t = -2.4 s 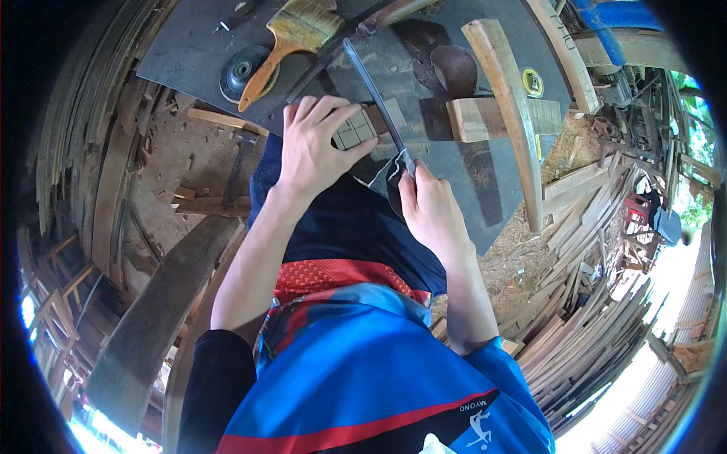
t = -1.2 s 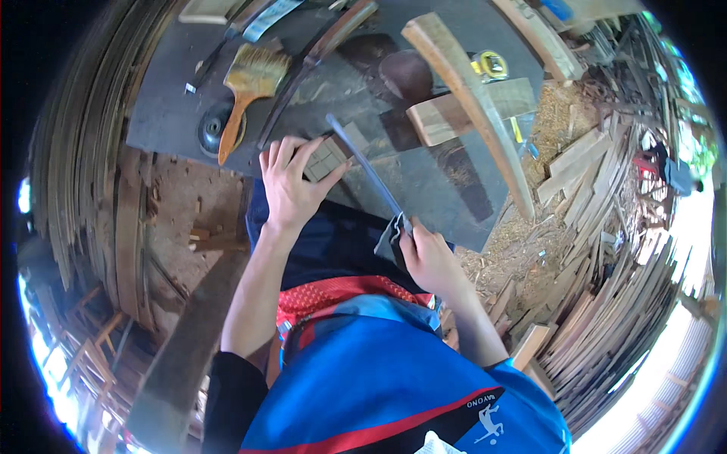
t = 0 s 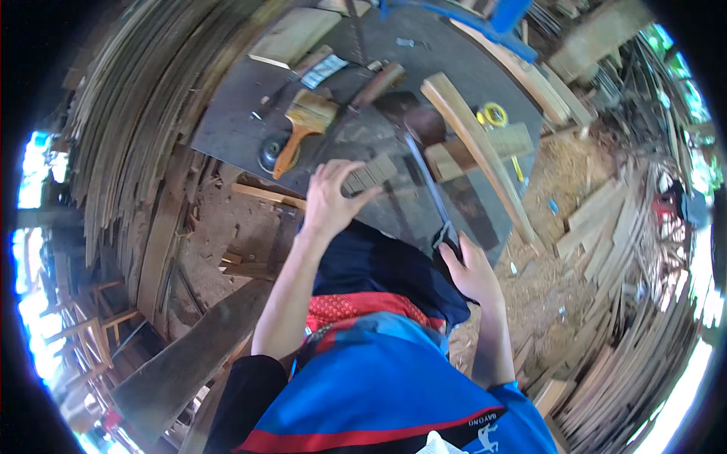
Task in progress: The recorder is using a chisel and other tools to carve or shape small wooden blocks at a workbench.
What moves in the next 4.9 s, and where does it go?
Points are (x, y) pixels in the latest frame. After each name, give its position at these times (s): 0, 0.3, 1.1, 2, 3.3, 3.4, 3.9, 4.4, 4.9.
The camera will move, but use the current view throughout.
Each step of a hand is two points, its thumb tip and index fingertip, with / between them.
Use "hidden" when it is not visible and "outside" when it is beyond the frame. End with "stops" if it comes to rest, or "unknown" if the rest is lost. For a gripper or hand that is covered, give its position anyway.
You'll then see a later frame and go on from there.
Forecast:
hand saw with cloth-wrapped handle: (444, 220) (427, 197) (418, 190) (386, 191) (391, 198) (384, 187) (374, 174) (379, 188) (393, 205)
small wooden block with grid marks: (369, 175) (370, 179) (353, 156) (354, 162) stops
left hand: (373, 191)/(359, 166) (375, 189)/(369, 167) (356, 174)/(351, 165) (359, 175)/(345, 151) stops
right hand: (440, 246)/(449, 242) (426, 227)/(439, 220) (414, 219)/(431, 212) (389, 208)/(399, 212) (395, 214)/(406, 215) (388, 204)/(399, 205) (377, 191)/(389, 190) (382, 206)/(392, 208) (395, 225)/(405, 226)

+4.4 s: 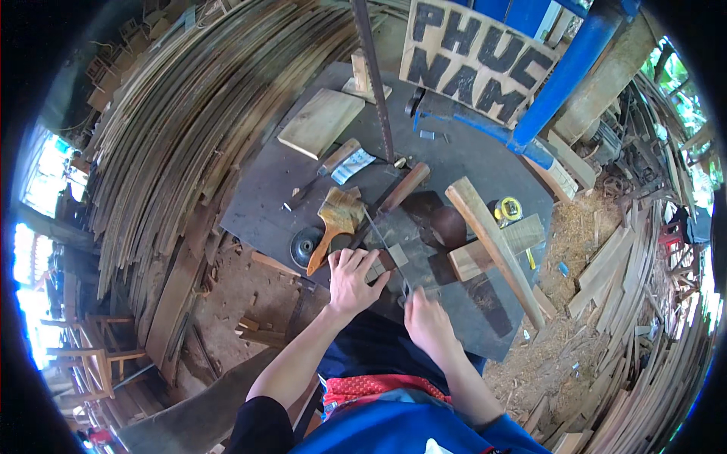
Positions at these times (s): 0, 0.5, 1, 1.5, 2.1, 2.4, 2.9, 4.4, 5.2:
hand saw with cloth-wrapped handle: (404, 283) (418, 297) (415, 291) (407, 271) (428, 299) (432, 313) (427, 288) (423, 298) (425, 301)
left hand: (387, 275)/(377, 253) (387, 275)/(375, 252) (393, 272)/(382, 249) (390, 275)/(381, 250) (394, 274)/(382, 250) (392, 277)/(382, 254) (395, 271)/(383, 248) (389, 277)/(375, 251) (416, 420)/(419, 414)
right hand: (408, 300)/(417, 300) (419, 317)/(427, 316) (419, 309)/(428, 308) (411, 291)/(420, 288) (430, 319)/(439, 318) (431, 328)/(440, 330) (426, 309)/(435, 311) (425, 315)/(433, 316) (430, 316)/(437, 316)

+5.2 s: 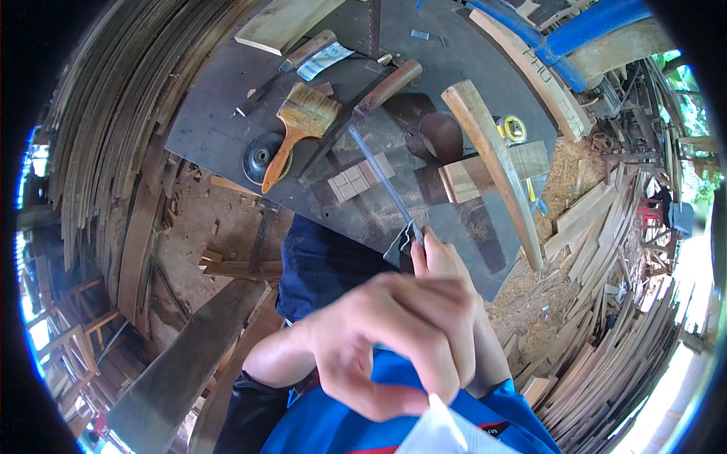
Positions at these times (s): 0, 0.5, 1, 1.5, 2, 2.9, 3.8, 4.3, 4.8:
hand saw with cloth-wrapped handle: (409, 220) (410, 220) (415, 221) (396, 194) (417, 238) (436, 254) (437, 238) (413, 193) (473, 248)
small wooden block with grid marks: (361, 177) (361, 177) (366, 172) (368, 170) (363, 178) (370, 176) (372, 171) (376, 172) (369, 176)
left hand: (426, 409)/(432, 403) (359, 195)/(339, 160) (371, 190)/(355, 162) (371, 188)/(353, 161) (364, 194)/(348, 167) (365, 188)/(351, 161) (376, 186)/(359, 159) (380, 183)/(364, 156) (372, 189)/(358, 160)
right hand: (415, 240)/(422, 240) (415, 244)/(423, 243) (418, 246)/(428, 246) (398, 213)/(409, 214) (421, 256)/(429, 255) (440, 280)/(448, 279) (433, 256)/(439, 258) (419, 220)/(428, 226) (472, 276)/(475, 266)

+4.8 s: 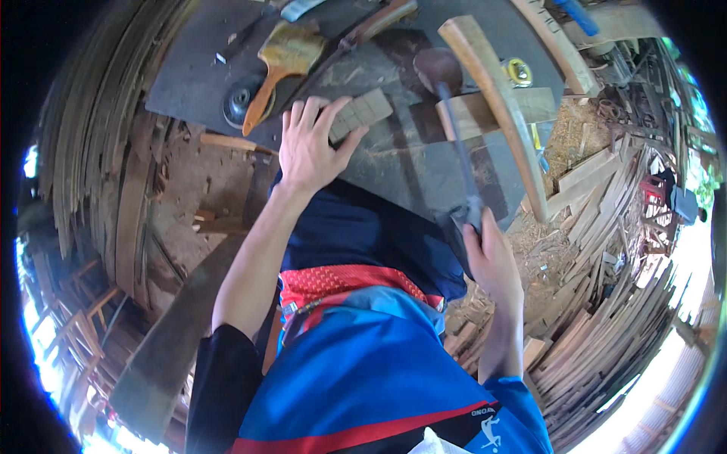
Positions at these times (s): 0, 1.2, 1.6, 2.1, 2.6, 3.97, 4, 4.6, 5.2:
chisel with brown wooden handle: (345, 44) (361, 36) (332, 36) (240, 109) (342, 43) (312, 38) (313, 37) (325, 41) (333, 47)
long curved wooden club: (503, 107) (490, 92) (486, 112) (458, 156) (443, 162) stops
left hand: (363, 130)/(349, 100) (375, 47)/(349, 17) (339, 45)/(313, 35) (137, 51)/(162, 78) outside outside outside outside outside
right hand: (470, 225)/(474, 215) (505, 155)/(523, 140) (487, 181)/(500, 174) (456, 225)/(465, 211) (444, 232)/(456, 224) (441, 230)/(457, 219) stops

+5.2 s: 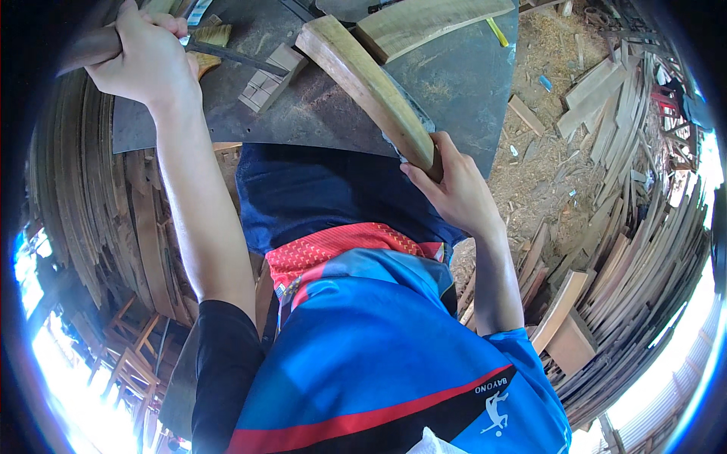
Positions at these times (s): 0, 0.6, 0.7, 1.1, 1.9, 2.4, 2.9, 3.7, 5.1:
chisel with brown wooden handle: (183, 42) (183, 46) (183, 42) (183, 40) (119, 73) (67, 117) (140, 89) (146, 93) (145, 102)
long curved wooden club: (375, 91) (373, 92) (372, 91) (371, 89) outside outside (349, 85) (351, 90) (348, 95)
right hand: (405, 167)/(425, 145) (404, 169)/(425, 148) (403, 169)/(424, 146) (404, 167)/(426, 149) (404, 120)/(482, 3) (450, 133)/(486, 87) (389, 160)/(413, 144) (388, 168)/(411, 150) (384, 170)/(408, 146)

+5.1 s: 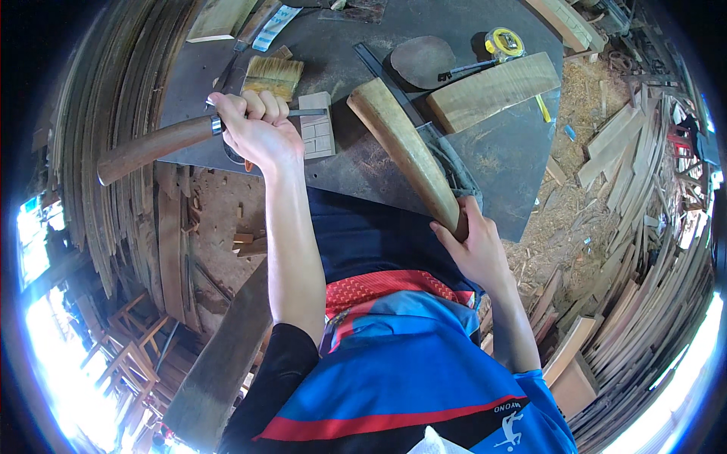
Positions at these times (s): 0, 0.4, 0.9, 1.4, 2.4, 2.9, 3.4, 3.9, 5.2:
chisel with brown wooden handle: (216, 124) (218, 126) (220, 126) (222, 126) (225, 111) (215, 121) (217, 117) (237, 130) (219, 149)
long curved wooden club: (408, 153) (408, 153) (406, 152) (406, 153) (405, 155) (394, 152) (390, 144) (395, 148) (396, 150)
right hand: (434, 226)/(455, 206) (435, 226)/(455, 204) (434, 227)/(453, 206) (434, 227)/(453, 206) (432, 226)/(452, 208) (418, 223)/(439, 206) (406, 215)/(428, 197) (414, 216)/(435, 197) (418, 220)/(439, 203)

